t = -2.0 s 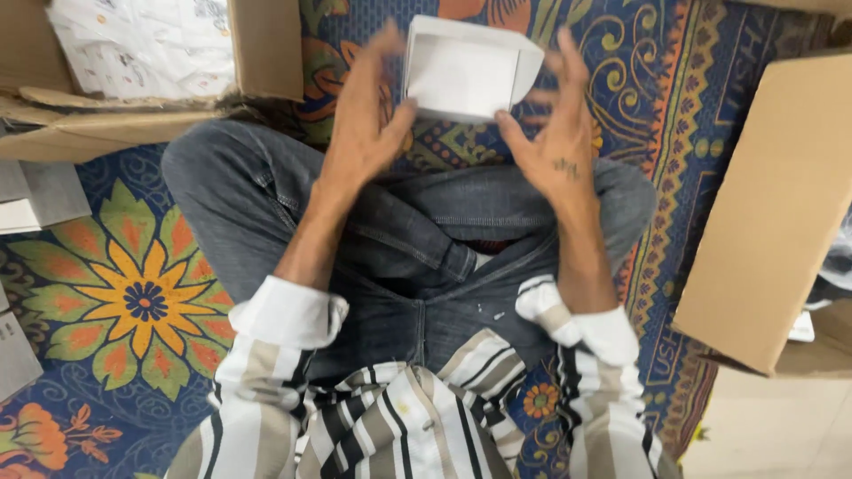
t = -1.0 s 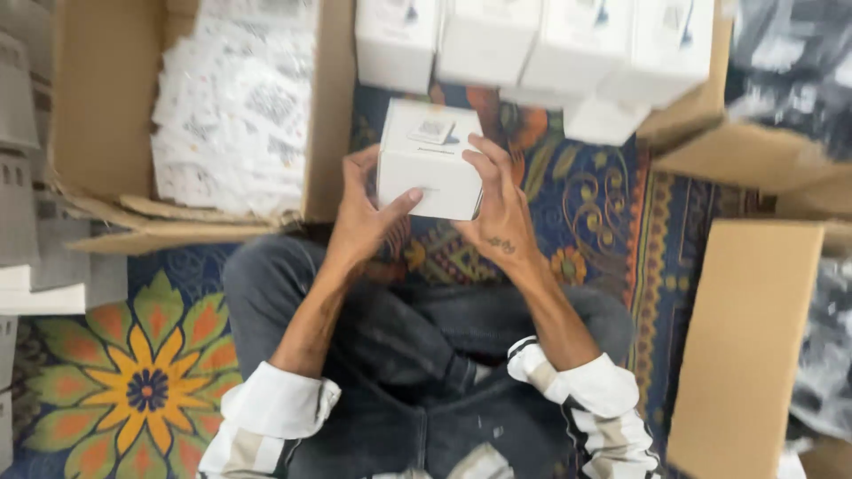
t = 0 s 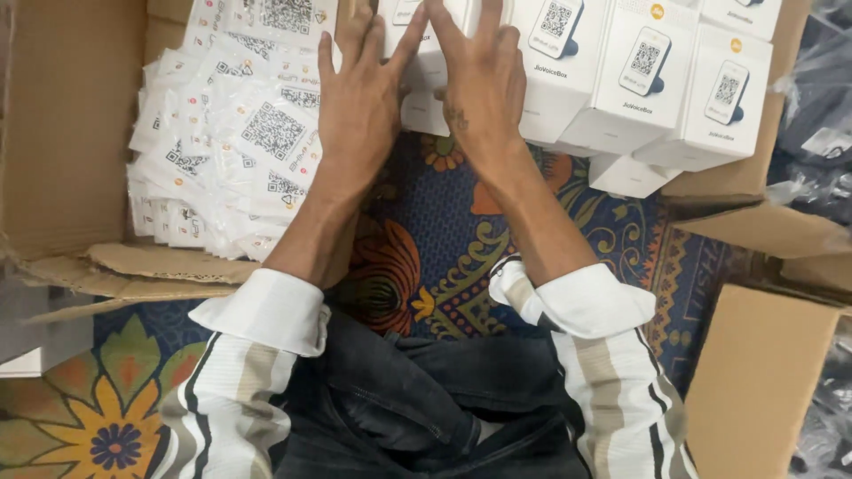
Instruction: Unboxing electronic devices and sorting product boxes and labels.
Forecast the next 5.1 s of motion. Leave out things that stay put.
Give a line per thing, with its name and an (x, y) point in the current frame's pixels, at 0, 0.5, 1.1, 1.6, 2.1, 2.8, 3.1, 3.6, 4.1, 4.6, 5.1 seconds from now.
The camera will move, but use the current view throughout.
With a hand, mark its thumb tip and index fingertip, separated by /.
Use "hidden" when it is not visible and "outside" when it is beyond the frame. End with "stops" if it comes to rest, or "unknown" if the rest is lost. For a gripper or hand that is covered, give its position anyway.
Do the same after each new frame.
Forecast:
white JioVoiceBox product box: (426, 33) (423, 29) (447, 31) (441, 40) stops
white JioVoiceBox product box: hidden hidden hidden hidden hidden outside outside outside outside (512, 424) (481, 246)
left hand: (407, 81)/(422, 1) (384, 73)/outside (407, 40)/(410, 23) (376, 223)/(358, 159) (373, 210)/(354, 148) outside outside outside outside (474, 437)/(436, 398) (454, 290)/(447, 267)
right hand: (447, 77)/outside (442, 74)/(435, 41) (478, 61)/(469, 13) (514, 124)/(508, 47) (530, 93)/(520, 41) (328, 386)/(350, 355) outside outside/(38, 469) outside (539, 446)/(560, 395) (540, 283)/(556, 252)

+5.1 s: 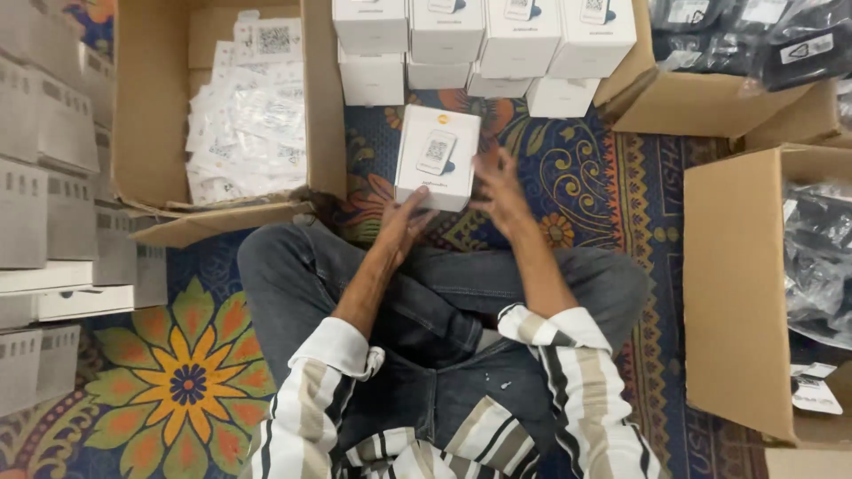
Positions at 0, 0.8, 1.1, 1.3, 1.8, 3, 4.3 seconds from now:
white JioVoiceBox product box: (437, 157) (432, 152) (431, 152) (440, 168) (457, 175) (459, 178) (456, 189)
left hand: (420, 193)/(418, 187) (417, 179)/(417, 203) (406, 189)/(415, 212) (397, 218)/(393, 218) (432, 204)/(432, 142) (439, 174)/(424, 141) (313, 120)/(308, 112)
right hand: (478, 160)/(500, 151) (455, 181)/(461, 188) (455, 201)/(457, 208) (477, 221)/(478, 221) (519, 164)/(498, 151) (452, 183)/(441, 157) (367, 152)/(359, 130)

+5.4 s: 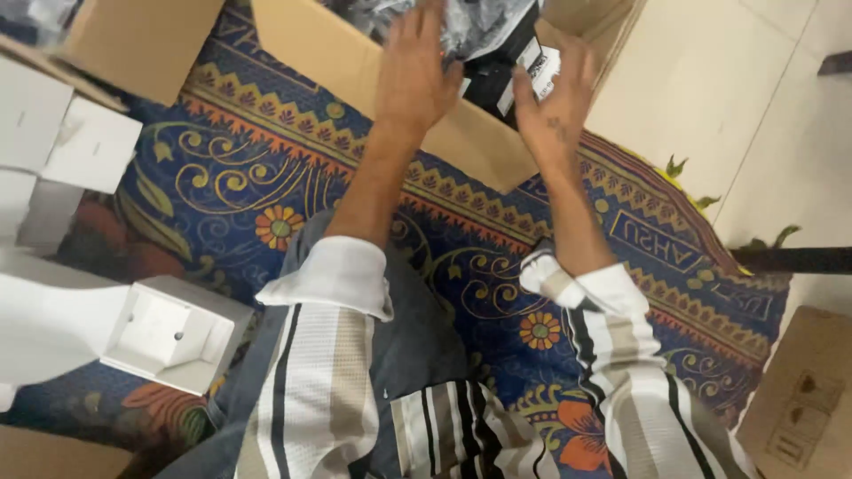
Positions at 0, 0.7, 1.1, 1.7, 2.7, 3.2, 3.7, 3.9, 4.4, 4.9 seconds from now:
QR speaker device in clear plastic bag: hidden (460, 26) (420, 25) (251, 393) outside (196, 447) (210, 441) (201, 441) (136, 362) (131, 367)
left hand: (460, 64)/outside (428, 17)/(411, 18) (402, 9)/(385, 6) (243, 397)/(273, 354) outside (243, 438)/(215, 419) (216, 434)/(218, 419) (220, 441)/(203, 431) (135, 348)/(159, 364) (155, 367)/(144, 372)
right hand: (521, 70)/(554, 31) (458, 53)/(486, 1) (418, 58)/(439, 22) (328, 416)/(290, 425) (244, 464)/(234, 430) (239, 385)/(232, 364) (244, 450)/(238, 414) (234, 428)/(230, 393) (134, 330)/(153, 297) (155, 320)/(124, 298)

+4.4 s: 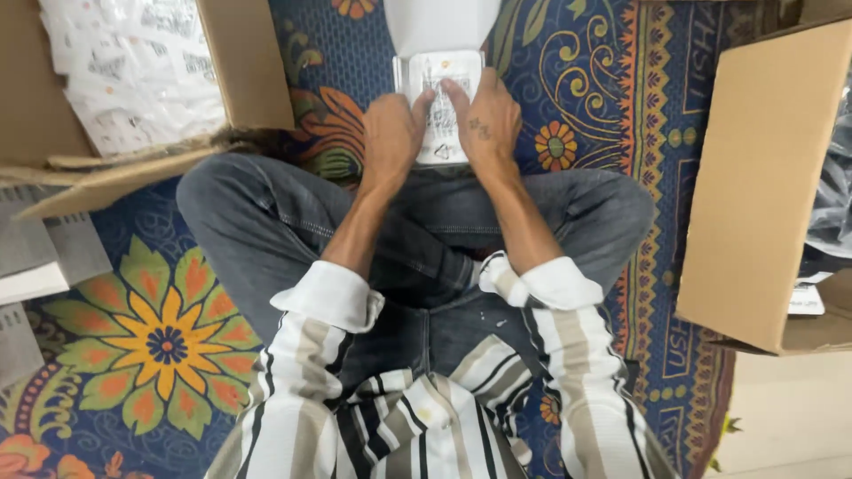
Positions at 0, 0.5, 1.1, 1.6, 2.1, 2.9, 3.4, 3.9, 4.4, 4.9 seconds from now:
QR speaker device in clear plastic bag: (442, 109) (436, 107) (440, 97) (439, 98) (414, 111) (414, 111) (414, 111) hidden hidden hidden
white QR code label card: hidden hidden hidden hidden hidden hidden (115, 36) (449, 128) (453, 126) (456, 124)
left hand: (432, 96)/(407, 119) (416, 121)/(402, 113) (422, 136)/(412, 94) (422, 147)/(416, 119) (431, 146)/(412, 133) (150, 47)/(101, 23) (107, 44)/(75, 33) (416, 173)/(415, 131) (439, 174)/(437, 128) (406, 67)/(382, 35)
right hand: (448, 86)/(481, 84) (454, 96)/(474, 61) (439, 129)/(470, 85) (435, 125)/(471, 82) (438, 131)/(469, 93) (119, 35)/outside unknown

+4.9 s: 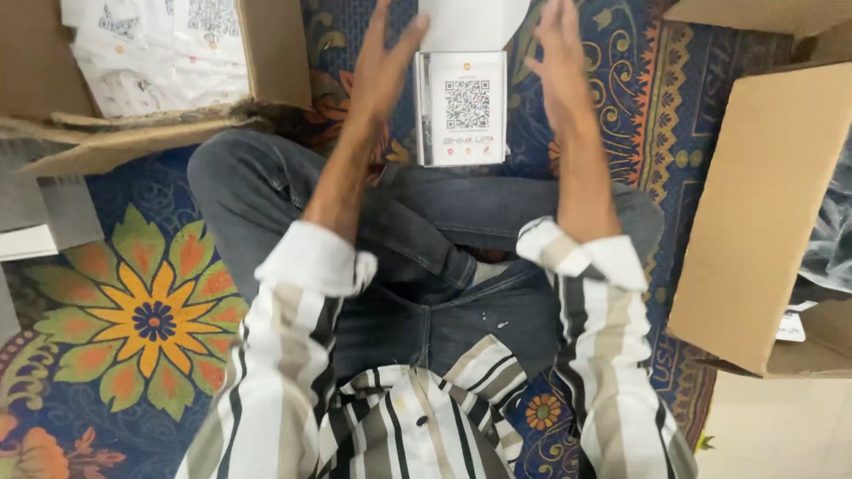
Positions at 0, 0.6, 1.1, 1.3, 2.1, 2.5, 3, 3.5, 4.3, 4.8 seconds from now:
white JioVoiceBox product box: (462, 106) (486, 103) (472, 120) (467, 122) (463, 120) (468, 92) (459, 128) (461, 132) (466, 116) (467, 119)
left hand: (422, 40)/(399, 4) (431, 130)/(413, 66) (438, 167)/(412, 93) (433, 147)/(415, 93) (330, 132)/(351, 90) (430, 139)/(429, 64) (428, 111)/(420, 93) (448, 155)/(427, 84) (459, 155)/(422, 58) (460, 156)/(427, 65)
right hand: (546, 20)/outside (498, 113)/(515, 53) (492, 160)/(516, 78) (503, 174)/(515, 86) (505, 158)/(491, 105) (492, 123)/(497, 77) (485, 147)/(492, 142) (467, 183)/(486, 128) (468, 158)/(510, 93) (462, 162)/(510, 94)

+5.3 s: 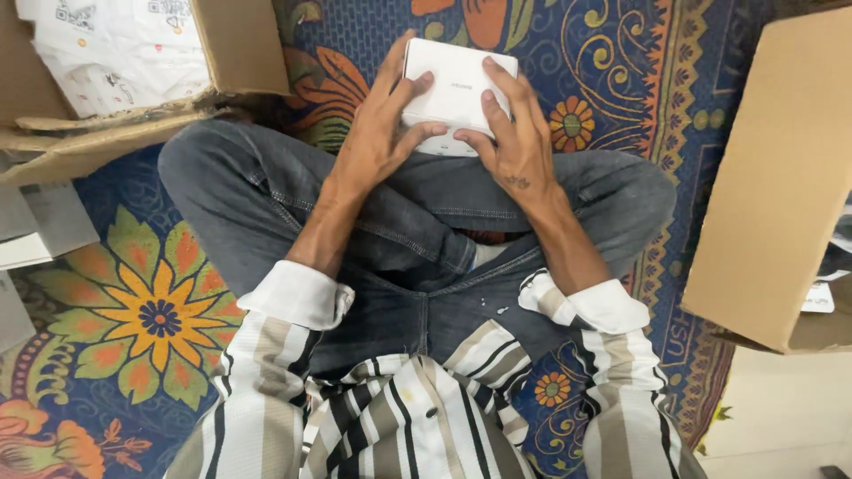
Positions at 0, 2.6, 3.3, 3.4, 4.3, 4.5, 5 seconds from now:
white JioVoiceBox product box: hidden hidden hidden outside outside outside (490, 86)
left hand: (442, 130)/(431, 78) outside (40, 86)/outside (24, 145)/outside unknown
right hand: (455, 138)/(483, 93) outside (285, 97)/(305, 51) (198, 97)/(202, 43) unknown

